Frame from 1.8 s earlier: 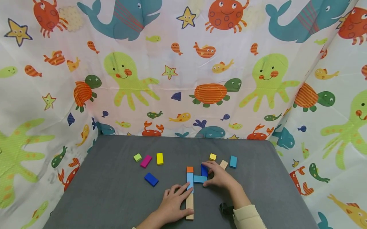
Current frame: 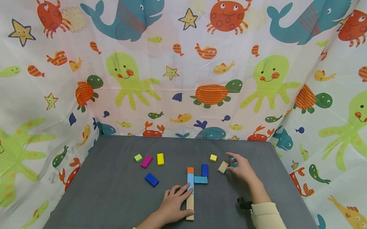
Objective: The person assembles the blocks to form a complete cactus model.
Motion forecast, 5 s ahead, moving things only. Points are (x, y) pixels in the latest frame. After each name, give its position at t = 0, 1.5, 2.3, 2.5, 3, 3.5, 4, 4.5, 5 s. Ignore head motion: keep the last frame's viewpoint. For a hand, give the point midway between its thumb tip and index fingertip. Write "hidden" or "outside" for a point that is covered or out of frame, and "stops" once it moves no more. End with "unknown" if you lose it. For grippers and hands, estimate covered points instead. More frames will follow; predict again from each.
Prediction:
teal rectangular block: (233, 162) (234, 162) (233, 158) (231, 158) (226, 156) (217, 156) (213, 155) (207, 155) (205, 156)
right hand: (227, 159) (234, 160) (233, 157) (231, 156) (226, 155) (217, 155) (213, 154) (207, 154) (205, 155)

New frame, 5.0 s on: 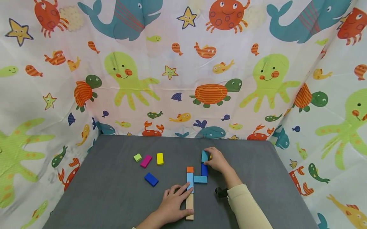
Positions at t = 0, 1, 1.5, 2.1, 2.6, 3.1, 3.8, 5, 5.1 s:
right hand: (205, 155) (205, 156) (205, 155) (204, 160) (204, 165) stops

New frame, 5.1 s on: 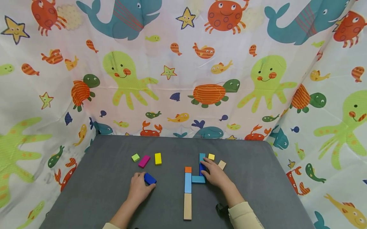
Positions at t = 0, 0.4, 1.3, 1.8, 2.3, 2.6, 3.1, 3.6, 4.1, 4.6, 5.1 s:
dark blue rectangular block: (150, 179) (151, 177) (170, 163) (177, 157) (185, 157) (188, 159) stops
left hand: (151, 178) (153, 175) (173, 162) (180, 156) (188, 156) (191, 157) (191, 159) (191, 162) (191, 174) (191, 187) (192, 189)

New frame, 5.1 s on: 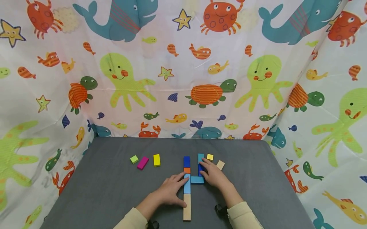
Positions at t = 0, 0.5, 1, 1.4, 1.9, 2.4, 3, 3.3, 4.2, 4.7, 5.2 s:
short plain wooden block: (221, 165) (221, 165) (221, 165) (221, 165) (219, 166) (219, 166) (218, 163) (216, 160) (209, 158) (204, 156) (200, 154)
right hand: (200, 166) (202, 164) (208, 163) (216, 162) (219, 164) (220, 165) (219, 161) (217, 159) (210, 157) (206, 154) (201, 153)

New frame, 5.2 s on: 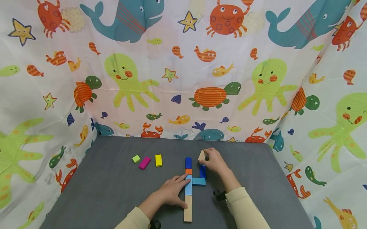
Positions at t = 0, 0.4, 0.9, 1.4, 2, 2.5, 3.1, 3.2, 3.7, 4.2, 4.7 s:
short plain wooden block: (202, 156) (199, 156) (195, 152) (191, 150) (189, 151) stops
right hand: (203, 155) (200, 154) (196, 151) (192, 148) (190, 149) (190, 151) (190, 148) (190, 147) (197, 149) (207, 152) (212, 156)

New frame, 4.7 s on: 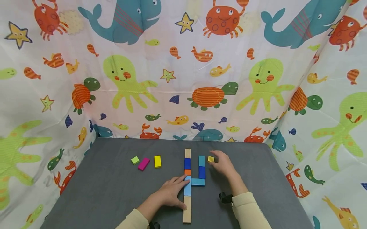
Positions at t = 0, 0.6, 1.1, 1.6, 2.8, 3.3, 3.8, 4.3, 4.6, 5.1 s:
small yellow cube: (211, 159) (211, 159) (210, 158) (205, 151) (191, 146) (188, 145) stops
right hand: (211, 157) (211, 159) (210, 158) (206, 150) (191, 146) (189, 145) stops

